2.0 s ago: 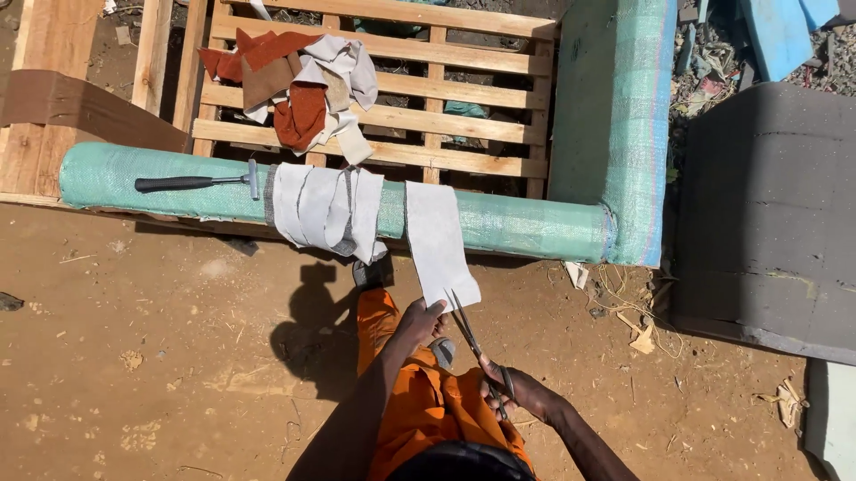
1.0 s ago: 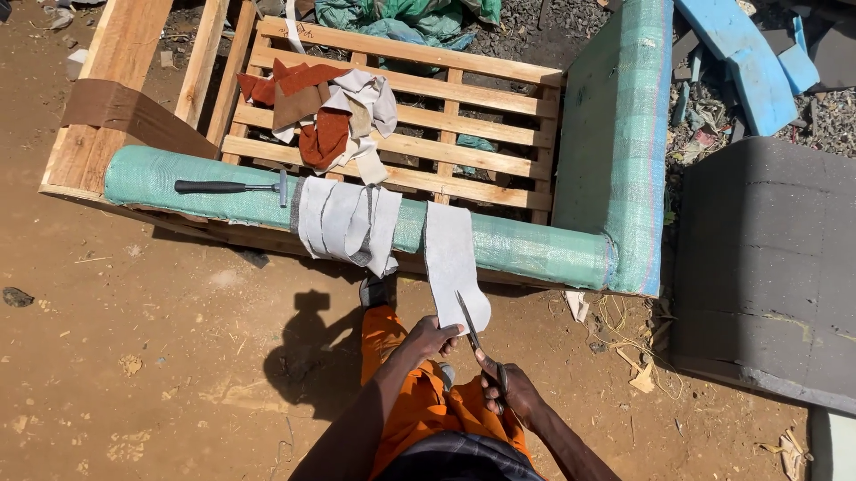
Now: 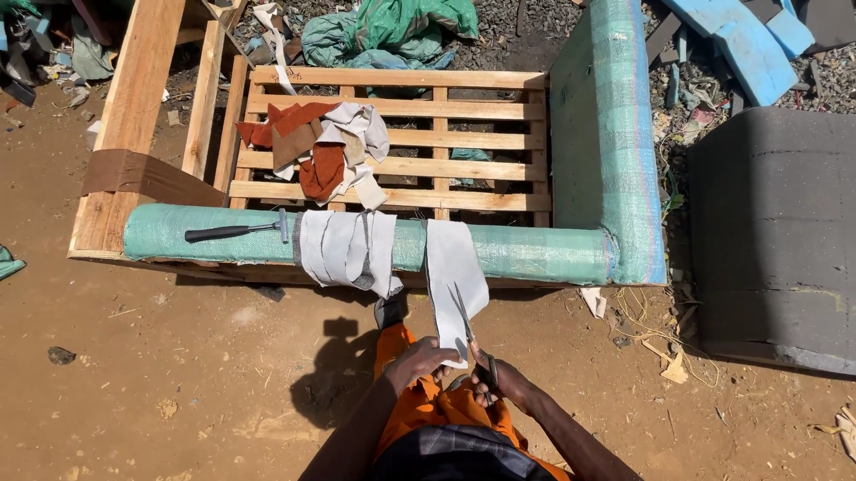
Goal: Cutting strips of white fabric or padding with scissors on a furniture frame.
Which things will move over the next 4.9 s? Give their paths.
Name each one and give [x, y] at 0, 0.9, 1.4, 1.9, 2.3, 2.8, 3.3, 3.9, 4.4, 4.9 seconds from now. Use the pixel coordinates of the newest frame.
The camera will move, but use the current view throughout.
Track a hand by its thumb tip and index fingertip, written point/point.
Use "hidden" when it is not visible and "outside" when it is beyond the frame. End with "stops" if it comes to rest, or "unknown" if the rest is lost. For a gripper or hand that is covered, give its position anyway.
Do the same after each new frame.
metal scissors: [475, 347] [470, 346] [473, 339] [465, 333] [461, 329] [457, 343] [455, 331] [450, 322] [449, 328] [449, 317]
wide white fabric piece: [453, 283] [453, 273] [459, 270] [452, 272] [448, 275] [440, 270] [436, 267] [436, 271] [433, 273] [441, 278]
left hand: [464, 356]/[442, 346] [447, 309]/[421, 311] [450, 302]/[441, 304] [444, 306]/[437, 311] [442, 309]/[434, 315] [437, 295]/[414, 305] [439, 299]/[417, 296] [435, 301]/[413, 299] [432, 301]/[413, 302] [434, 307]/[424, 307]
right hand: [472, 341]/[476, 384] [467, 341]/[476, 374] [468, 329]/[476, 371] [460, 323]/[468, 363] [460, 322]/[461, 364] [450, 340]/[465, 370] [449, 329]/[465, 360] [455, 317]/[454, 361] [454, 316]/[451, 363] [451, 311]/[450, 356]

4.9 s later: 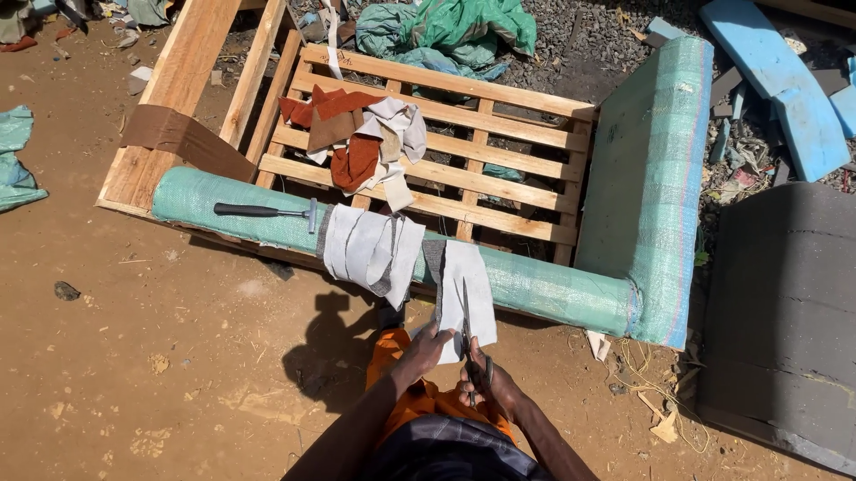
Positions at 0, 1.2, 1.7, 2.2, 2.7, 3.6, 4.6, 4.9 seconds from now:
metal scissors: [469, 342] [466, 336] [475, 329] [490, 322] [508, 320] [517, 312] [574, 306] [528, 312]
wide white fabric piece: [464, 297] [449, 307] [449, 308] [457, 313] [468, 316] [468, 324] [377, 237] [374, 267]
left hand: [453, 325]/[440, 321] [440, 350]/[440, 346] [437, 343]/[434, 341] [451, 333]/[440, 341] [453, 346]/[453, 335] [458, 343]/[432, 356] [386, 237]/[365, 250] [357, 299]/[343, 302]
right hand: [474, 337]/[463, 382] [475, 327]/[466, 367] [491, 315]/[467, 361] [516, 311]/[477, 345] [532, 311]/[501, 342] [555, 307]/[496, 321] [599, 298]/[567, 311] [509, 315]/[492, 318]

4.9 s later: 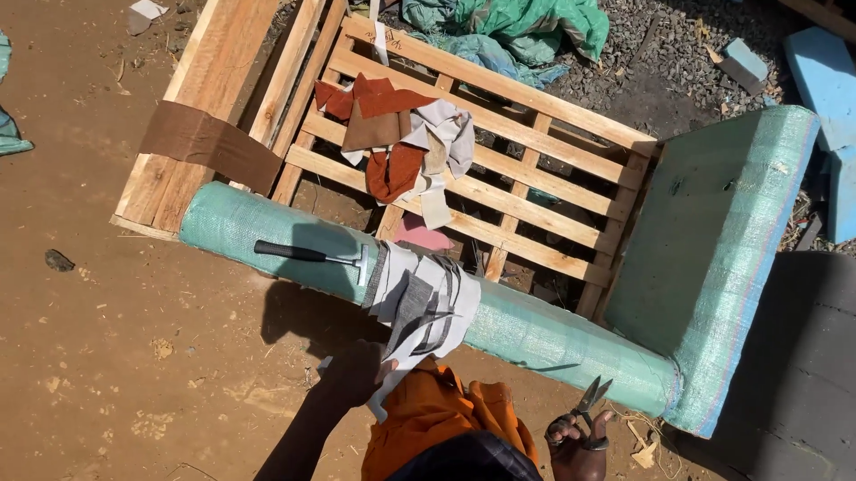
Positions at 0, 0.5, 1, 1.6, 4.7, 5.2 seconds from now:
metal scissors: [580, 414] [589, 366] [585, 359] [524, 282] [517, 247] [517, 247]
wide white fabric piece: [417, 327] [437, 270] hidden hidden hidden hidden
rust-orange cloth: [372, 99] [372, 99] [372, 99] [372, 99] [372, 99] [415, 115]
pile of white, brown and orange fabric scraps: [413, 152] [413, 152] [413, 152] [413, 152] [413, 152] [471, 128]
left hand: [397, 362]/[383, 364] [433, 279]/[412, 262] [409, 316]/[390, 295] [441, 301]/[420, 274] unknown
right hand: [560, 415]/[539, 407] [615, 360]/[577, 377] [578, 355]/[560, 373] [510, 300]/[510, 304] [401, 126]/[414, 106] [459, 129]/[465, 121]

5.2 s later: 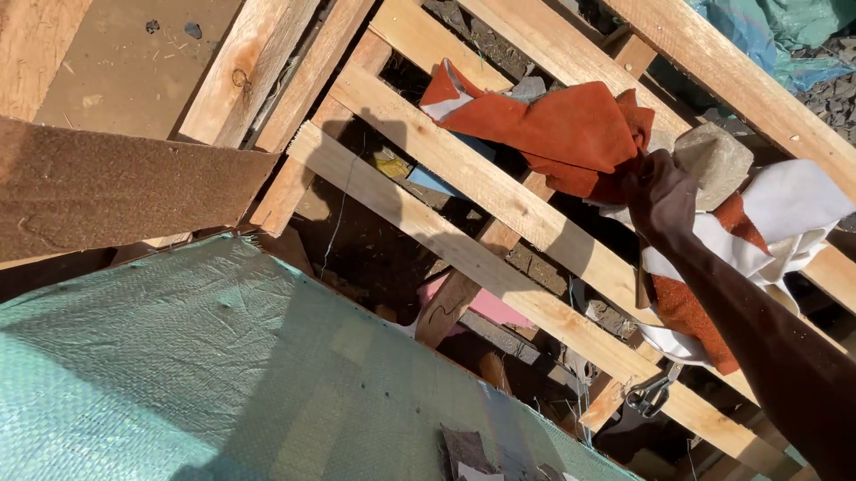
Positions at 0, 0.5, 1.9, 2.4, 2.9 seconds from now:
bunch of white and grey fabric strips: hidden outside outside [570, 222] [570, 222]
rust-orange cloth: [562, 131] [769, 306] stops
pile of white, brown and orange fabric scraps: [733, 247] outside stops
right hand: [628, 169]/[648, 158] [728, 383]/[747, 355] outside outside outside

